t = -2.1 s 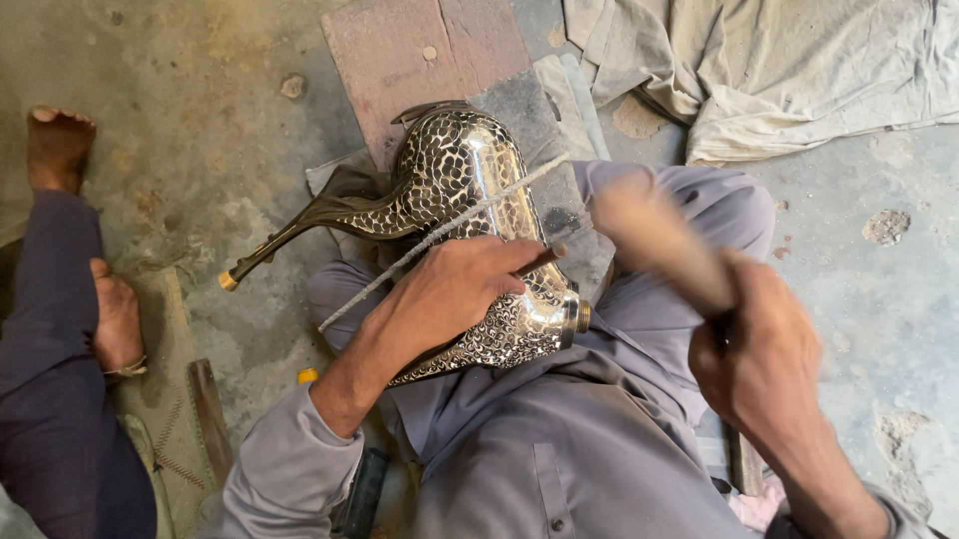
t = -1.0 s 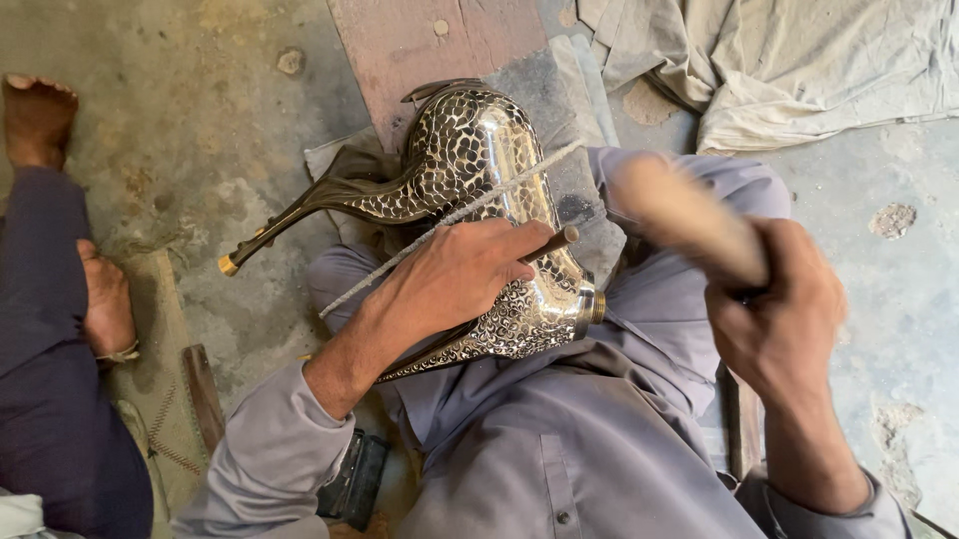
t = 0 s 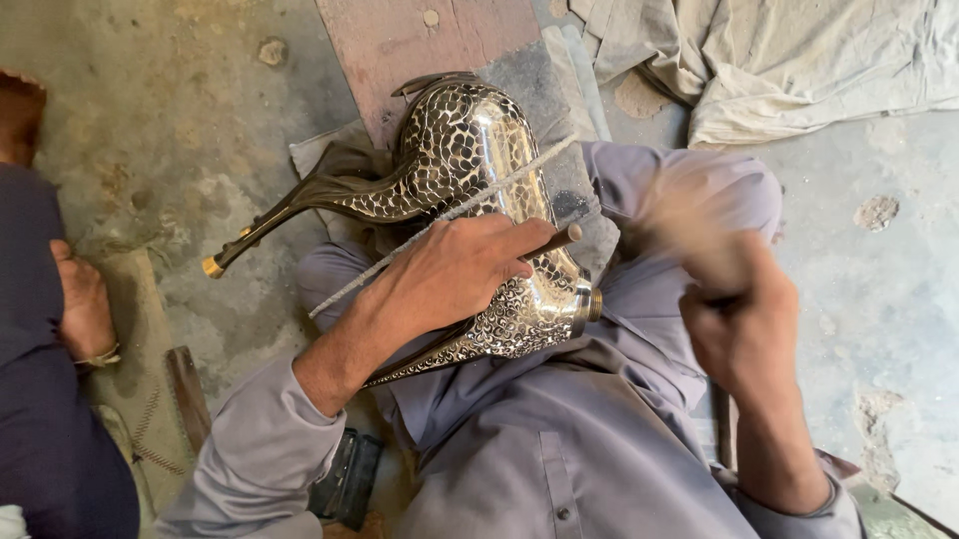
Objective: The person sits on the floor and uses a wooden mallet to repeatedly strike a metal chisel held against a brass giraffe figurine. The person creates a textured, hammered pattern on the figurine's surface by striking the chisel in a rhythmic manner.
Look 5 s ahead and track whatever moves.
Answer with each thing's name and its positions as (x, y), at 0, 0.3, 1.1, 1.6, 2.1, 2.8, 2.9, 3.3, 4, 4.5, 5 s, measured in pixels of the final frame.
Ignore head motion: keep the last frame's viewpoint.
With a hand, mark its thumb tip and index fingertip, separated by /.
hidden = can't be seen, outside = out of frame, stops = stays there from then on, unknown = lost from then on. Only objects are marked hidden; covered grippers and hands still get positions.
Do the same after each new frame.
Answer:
wooden mallet: (704, 247) (709, 241) (701, 156) (456, 75) (395, 166) (390, 154) (395, 132) (527, 136) (613, 94) (590, 85) (654, 41)
metal chisel: (551, 243) (550, 243) (403, 248) (408, 238) (409, 244) (412, 251) (404, 250) (430, 229) (463, 197) (479, 196) (481, 194)
left hand: (531, 270)/(554, 225) (528, 269)/(548, 228) (449, 245)/(428, 240) (440, 242)/(419, 243) (437, 244)/(425, 247) (435, 254)/(422, 258) (430, 252)/(416, 255) (449, 239)/(430, 233) (488, 214)/(454, 170) (499, 211)/(476, 181) (503, 212)/(480, 186)
right hand: (697, 277)/(719, 242) (695, 280)/(716, 247) (683, 236)/(707, 179) (531, 106)/(497, 37) (457, 124)/(385, 97) (471, 129)/(396, 72) (490, 132)/(415, 75) (619, 114)/(556, 67) (674, 101)/(622, 48) (658, 104)/(608, 59) (693, 105)/(643, 29)

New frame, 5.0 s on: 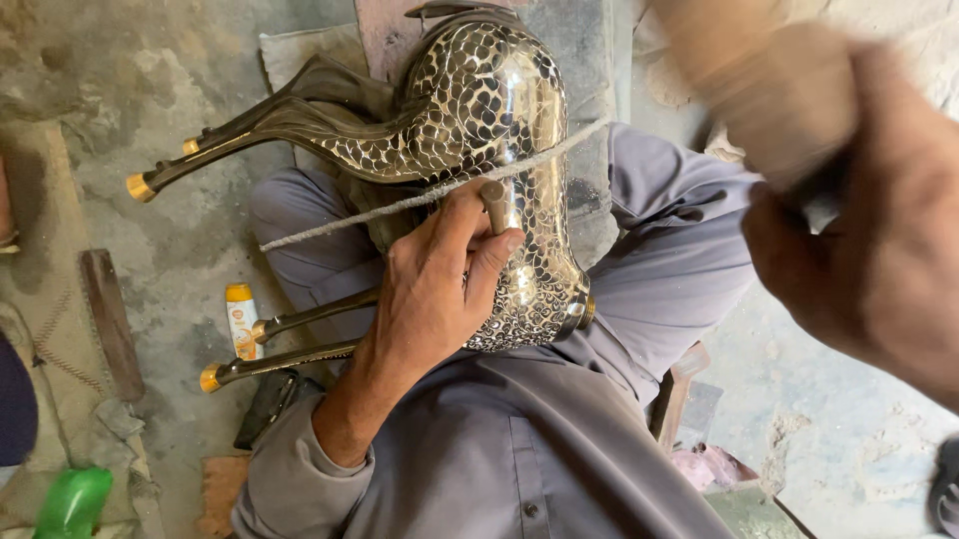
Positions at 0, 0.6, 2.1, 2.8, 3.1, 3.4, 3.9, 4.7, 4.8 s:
wooden mallet: (764, 90) (725, 102) (711, 133) (686, 97) (647, 137) (810, 72) (760, 81) (744, 96) (788, 69)
metal chisel: (496, 208) (498, 211) (499, 207) (467, 186) (478, 193) (480, 184) (477, 176) stops
left hand: (516, 234)/(496, 198) (512, 235)/(498, 201) (508, 239)/(496, 196) (492, 215)/(470, 169) (498, 217)/(477, 163) (499, 213)/(480, 167) (495, 210)/(474, 160) (490, 207)/(472, 158) (485, 210)/(466, 165)
right hand: (779, 180)/(762, 74) (755, 185)/(781, 41) (770, 216)/(727, 143) (817, 146)/(756, 71) (788, 153)/(753, 89) (781, 141)/(732, 84) (898, 130)/(872, 134) (869, 145)/(855, 158) (864, 149)/(853, 162)

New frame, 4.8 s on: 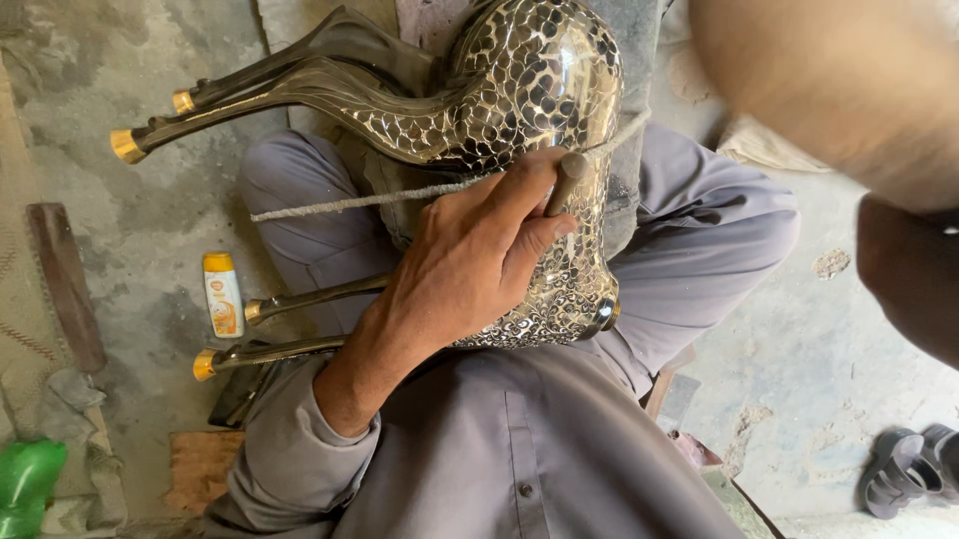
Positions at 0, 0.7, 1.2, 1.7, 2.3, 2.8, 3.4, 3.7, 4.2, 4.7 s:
wooden mallet: (839, 90) (911, 286) (783, 323) (728, 322) (789, 336) (741, 331) (831, 378) (723, 324) (795, 343) (845, 370)
metal chisel: (565, 184) (439, 175) (635, 259) (640, 281) (645, 292) (643, 286) (639, 289) (642, 288) (641, 284) (651, 271)
left hand: (572, 225)/(558, 175) (492, 231)/(456, 180) (598, 276)/(635, 250) (596, 294)/(628, 266) (591, 289)/(623, 280) (591, 285)/(635, 267) (580, 276)/(635, 270) (586, 287)/(637, 271) (582, 277)/(639, 265) (595, 273)/(656, 256)
right hand: (903, 179)/(887, 190) (825, 288)/(863, 284) (717, 368)/(758, 350) (727, 364)/(777, 334) (719, 350)/(760, 330) (717, 359)/(771, 339) (729, 366)/(791, 339) (721, 363)/(772, 340) (716, 366)/(761, 346) (734, 355)/(783, 331)

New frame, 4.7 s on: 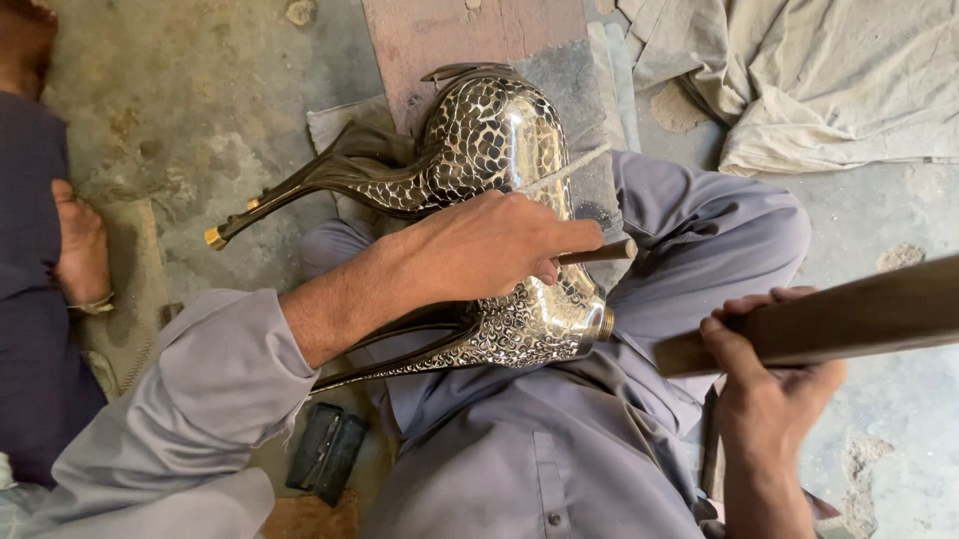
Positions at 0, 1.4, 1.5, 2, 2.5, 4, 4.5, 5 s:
wooden mallet: (824, 322) (806, 239) (743, 253) (773, 261) (697, 269) (643, 288) (749, 229) (735, 189)
metal chisel: (596, 253) (613, 232) (614, 233) (613, 233) (610, 238) (285, 266) (567, 233) (581, 243)
left hand: (550, 264)/(596, 239) (575, 260)/(587, 227) (574, 260)/(588, 226) (574, 257)/(592, 226) (571, 262)/(588, 229) (334, 254)/(296, 257) (591, 247)/(565, 199) (601, 254)/(583, 225)
right hand: (712, 328)/(755, 296) (728, 290)/(749, 261) (728, 297)/(745, 268) (736, 306)/(760, 281) (726, 316)/(743, 288) (633, 352)/(620, 315) (727, 293)/(748, 222) (778, 239)/(781, 170)

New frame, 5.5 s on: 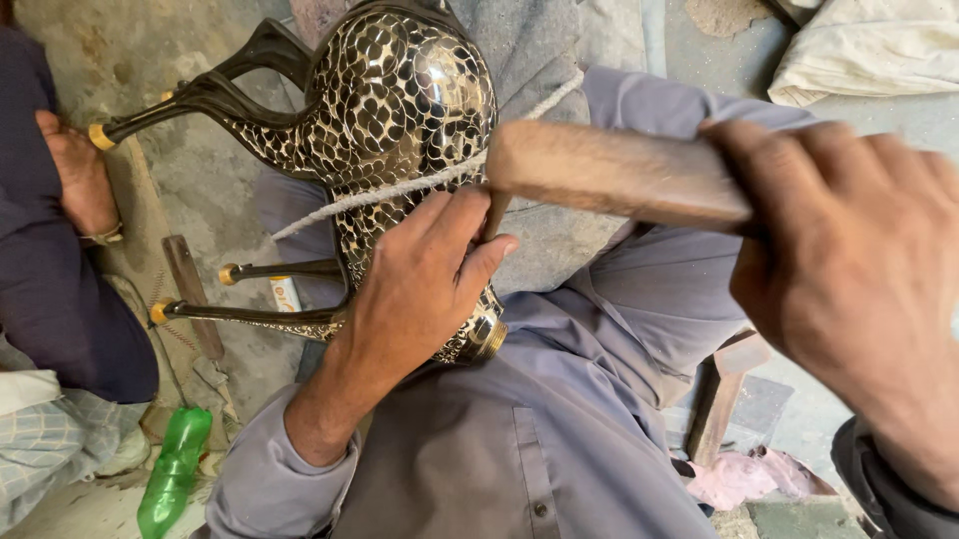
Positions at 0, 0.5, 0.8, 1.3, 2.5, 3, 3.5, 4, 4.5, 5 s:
wooden mallet: (644, 177) (680, 183) (682, 186) (731, 114) (713, 212) (724, 248) (695, 280) (683, 324) (738, 277) (672, 204)
metal chisel: (494, 216) (505, 209) (514, 212) (509, 212) (530, 229) (531, 246) (533, 273) (514, 258) (323, 222) (357, 258)
left hand: (511, 243)/(490, 198) (518, 247)/(496, 205) (518, 252)/(496, 218) (516, 252)/(497, 217) (514, 267)/(506, 243) (510, 275)/(509, 249) (515, 293)/(509, 267) (490, 283)/(503, 254) (375, 251)/(327, 188) (395, 257)/(359, 230)
right hand: (753, 218)/(756, 114) (741, 220)/(746, 152) (722, 236)/(722, 161) (703, 236)/(728, 162) (689, 302)/(700, 229) (661, 321)/(699, 267) (664, 348)/(697, 298) (664, 381)/(689, 335) (698, 349)/(732, 306) (686, 268)/(721, 208)

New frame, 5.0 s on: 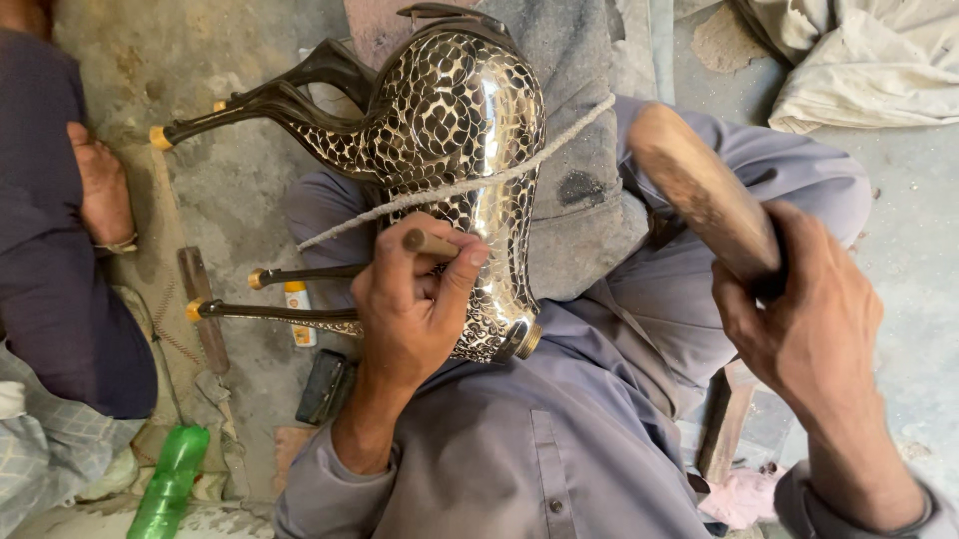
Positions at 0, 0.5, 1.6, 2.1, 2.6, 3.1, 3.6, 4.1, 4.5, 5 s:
wooden mallet: (716, 207) (602, 129) (530, 165) (512, 203) (503, 212) (466, 215) (451, 254) (463, 227) (494, 225) (447, 241)
metal chisel: (437, 246) (440, 248) (435, 267) (440, 277) (446, 287) hidden hidden hidden (431, 284) hidden
left hand: (472, 246)/(441, 220) (474, 247)/(446, 227) (464, 247)/(447, 225) (463, 252)/(447, 231) (474, 253)/(447, 231) (455, 266)/(434, 257) (453, 269)/(427, 241) (457, 279)/(431, 248) (457, 273)/(438, 249) (467, 267)/(427, 228)
right hand: (730, 265)/(764, 209) (704, 142)/(646, 68) (683, 184)/(618, 97) (671, 197)/(594, 104) (678, 212)/(598, 127) (651, 208)/(537, 116) (607, 220)/(500, 120) (647, 248)/(563, 141) (635, 221)/(574, 156) (612, 235)/(539, 141)

